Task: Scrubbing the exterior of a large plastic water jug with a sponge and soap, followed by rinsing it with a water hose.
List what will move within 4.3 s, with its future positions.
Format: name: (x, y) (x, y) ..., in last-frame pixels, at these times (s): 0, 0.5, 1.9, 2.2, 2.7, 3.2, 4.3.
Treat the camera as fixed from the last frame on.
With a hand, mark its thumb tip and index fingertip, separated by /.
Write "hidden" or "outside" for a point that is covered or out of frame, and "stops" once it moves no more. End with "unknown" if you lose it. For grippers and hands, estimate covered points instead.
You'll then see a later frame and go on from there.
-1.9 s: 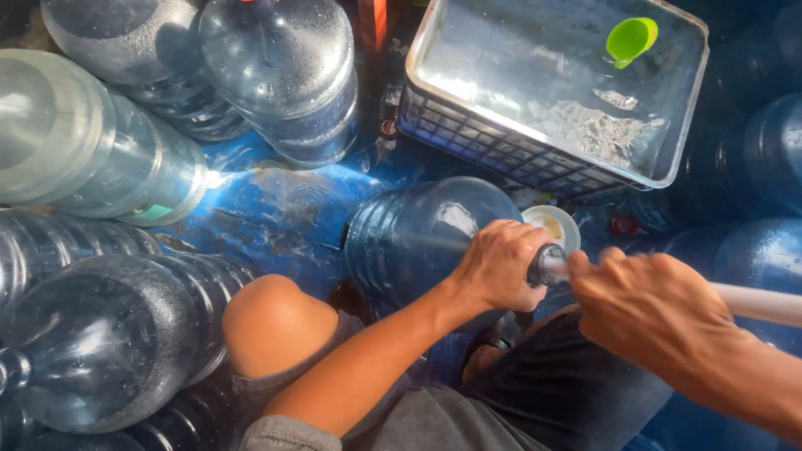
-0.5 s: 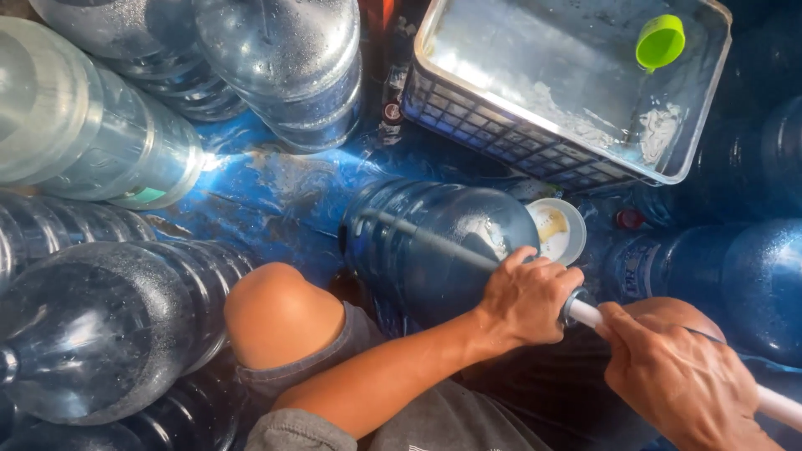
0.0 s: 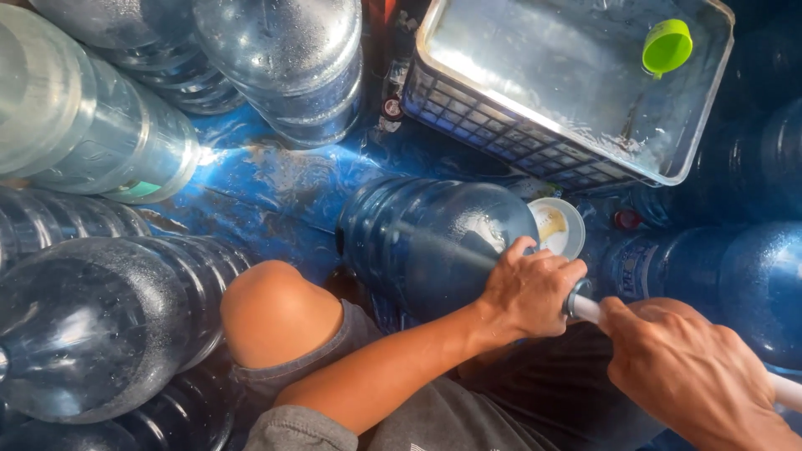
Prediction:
long white-handled bottle brush: (585, 308) (585, 293) (575, 325) (565, 367) (569, 353) (561, 368) (555, 377)
left hand: (573, 304)/(564, 288) (563, 293)/(565, 275) (552, 313)/(557, 305) (547, 347)/(555, 336) (538, 339)/(549, 333) (524, 352)/(537, 349) (536, 351)/(545, 344)
right hand: (629, 337)/(617, 332) (627, 331)/(615, 309) (602, 337)/(592, 340) (582, 370)/(563, 385) (596, 377)/(590, 404) (588, 387)/(572, 416) (585, 401)/(559, 411)

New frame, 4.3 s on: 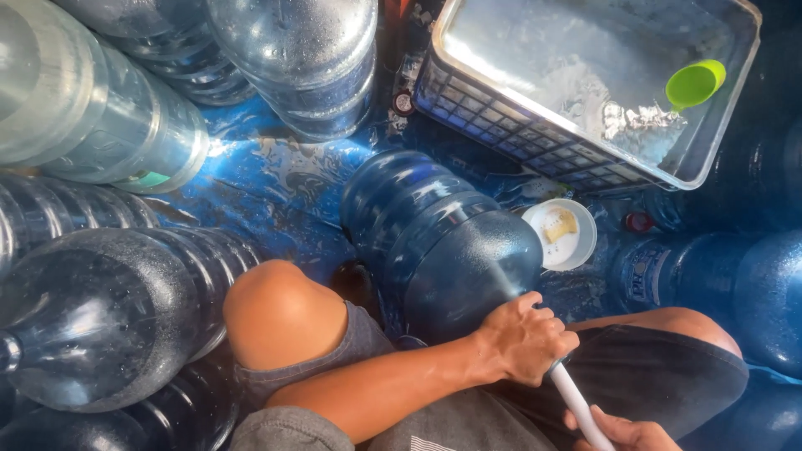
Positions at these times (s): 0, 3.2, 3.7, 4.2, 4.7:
large translucent blue water jug: (444, 248) (492, 227) (507, 250) (477, 223) (481, 215)
long white-handled bottle brush: (563, 381) hidden hidden (639, 231) (594, 214)
left hand: (545, 355)/(554, 348) (510, 209)/(529, 184) (526, 227)/(530, 205) (573, 246)/(583, 219) (560, 226)/(567, 204)

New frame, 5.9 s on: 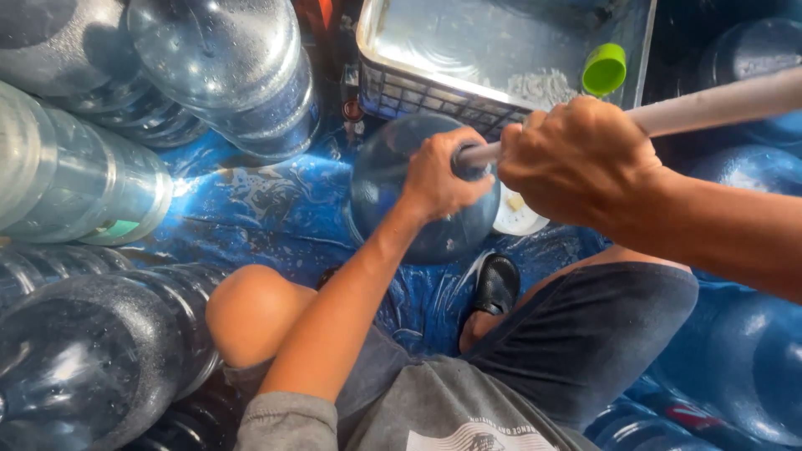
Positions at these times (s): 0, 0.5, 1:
large translucent blue water jug: (420, 190) (439, 196) (431, 202)
long white-handled bottle brush: (494, 153) (562, 156) (540, 199)
left hand: (490, 180)/(486, 158) (507, 185)/(509, 165) (450, 153)/(450, 131)
right hand: (505, 143)/(556, 175) (716, 166)/(709, 159) (749, 326)/(719, 316)

